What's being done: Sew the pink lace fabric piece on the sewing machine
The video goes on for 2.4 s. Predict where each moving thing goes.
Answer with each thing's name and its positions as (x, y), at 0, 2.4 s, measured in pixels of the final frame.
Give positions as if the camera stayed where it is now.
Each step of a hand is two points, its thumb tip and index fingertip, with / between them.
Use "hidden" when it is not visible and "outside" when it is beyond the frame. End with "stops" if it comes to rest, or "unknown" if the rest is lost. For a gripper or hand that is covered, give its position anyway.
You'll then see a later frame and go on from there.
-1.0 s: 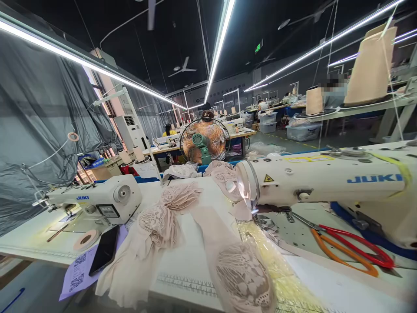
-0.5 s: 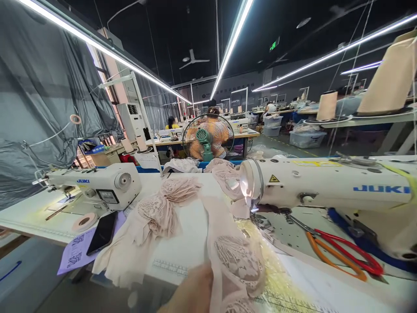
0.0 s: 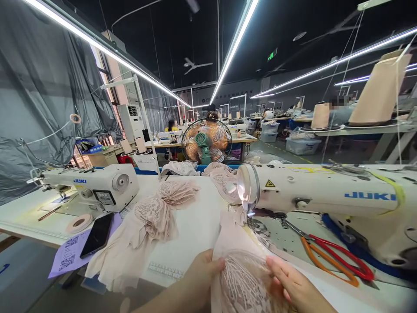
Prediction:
pink lace fabric piece: (241, 276) (258, 274)
left hand: (230, 261)/(232, 261) (253, 255)/(253, 257)

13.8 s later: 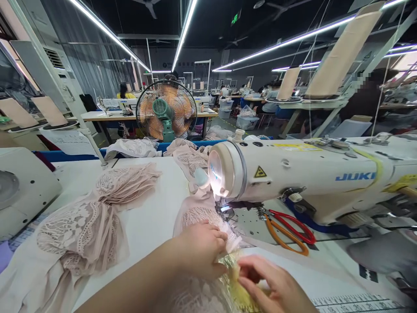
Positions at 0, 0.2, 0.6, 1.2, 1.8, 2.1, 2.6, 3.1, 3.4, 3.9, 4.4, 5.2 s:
pink lace fabric piece: (199, 219) (199, 221) (199, 220) (198, 271) (201, 265) (200, 257) (194, 222) (205, 239) (210, 253) (217, 259) stops
left hand: (219, 272)/(219, 259) (212, 260)/(219, 257) (208, 249)/(216, 247) (220, 246)/(220, 240) (216, 231)/(220, 228) (213, 225)/(217, 218) (224, 259)/(218, 255) (198, 210)/(196, 214) (205, 242)/(212, 228) (204, 252)/(216, 227) (224, 247)/(215, 242) (224, 241)/(219, 222)
right hand: (245, 266)/(236, 255) (245, 241)/(231, 231) (239, 247)/(240, 254) (228, 228)/(226, 233) (237, 234)/(225, 229) (238, 234)/(225, 230) (242, 229)/(234, 232) (230, 277)/(219, 271) (232, 265)/(242, 279) (237, 265)/(226, 261) (234, 251)/(222, 239) (231, 244)/(221, 237)

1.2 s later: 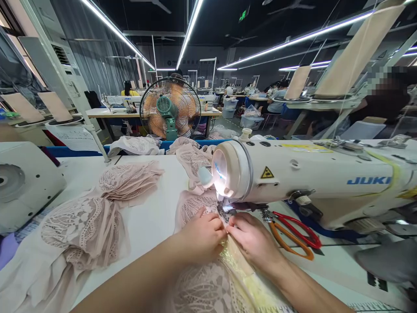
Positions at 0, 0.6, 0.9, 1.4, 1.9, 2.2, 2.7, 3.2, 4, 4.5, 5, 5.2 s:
pink lace fabric piece: (199, 270) (203, 264) (201, 256) (196, 220) (207, 238) (211, 253) (219, 259) (224, 258) (221, 258) (219, 255) (221, 247) (221, 238)
left hand: (222, 246)/(222, 240) (219, 231)/(222, 228) (215, 225)/(219, 217) (226, 259)/(219, 255) (201, 209)/(199, 213) (207, 242)/(214, 228) (205, 251)/(218, 227) (226, 247)/(217, 242) (227, 241)/(222, 222) (224, 236)/(220, 218) (221, 237)/(221, 226) (234, 265)/(217, 224)
right hand: (231, 228)/(228, 233) (240, 235)/(227, 229) (241, 235)/(228, 230) (245, 230)/(237, 233) (232, 278)/(221, 271) (235, 266)/(244, 280) (239, 266)/(228, 261) (236, 252)/(224, 239) (233, 245)/(223, 237) (233, 242)/(224, 230) (236, 246)/(227, 237) (241, 251)/(229, 243)

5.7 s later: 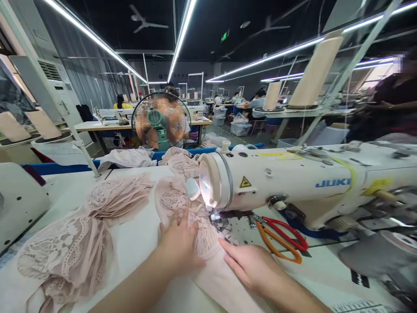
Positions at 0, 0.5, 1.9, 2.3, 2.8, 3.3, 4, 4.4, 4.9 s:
pink lace fabric piece: (203, 237) (199, 228) (192, 221) (191, 214) (189, 209) (187, 205) (185, 200) (182, 196) (180, 187)
left hand: (203, 267)/(197, 223) (192, 247)/(192, 211) (222, 283)/(216, 260) (210, 260)/(211, 243) (217, 250)/(219, 251) (215, 274)/(214, 263) (209, 249)/(214, 242) (207, 241)/(209, 234) (199, 231)/(205, 221)
right hand: (228, 255)/(218, 239) (225, 253)/(218, 233) (244, 284)/(244, 286) (243, 282)/(240, 284) (241, 278)/(232, 276) (236, 273)/(228, 270) (223, 258)/(216, 236) stops

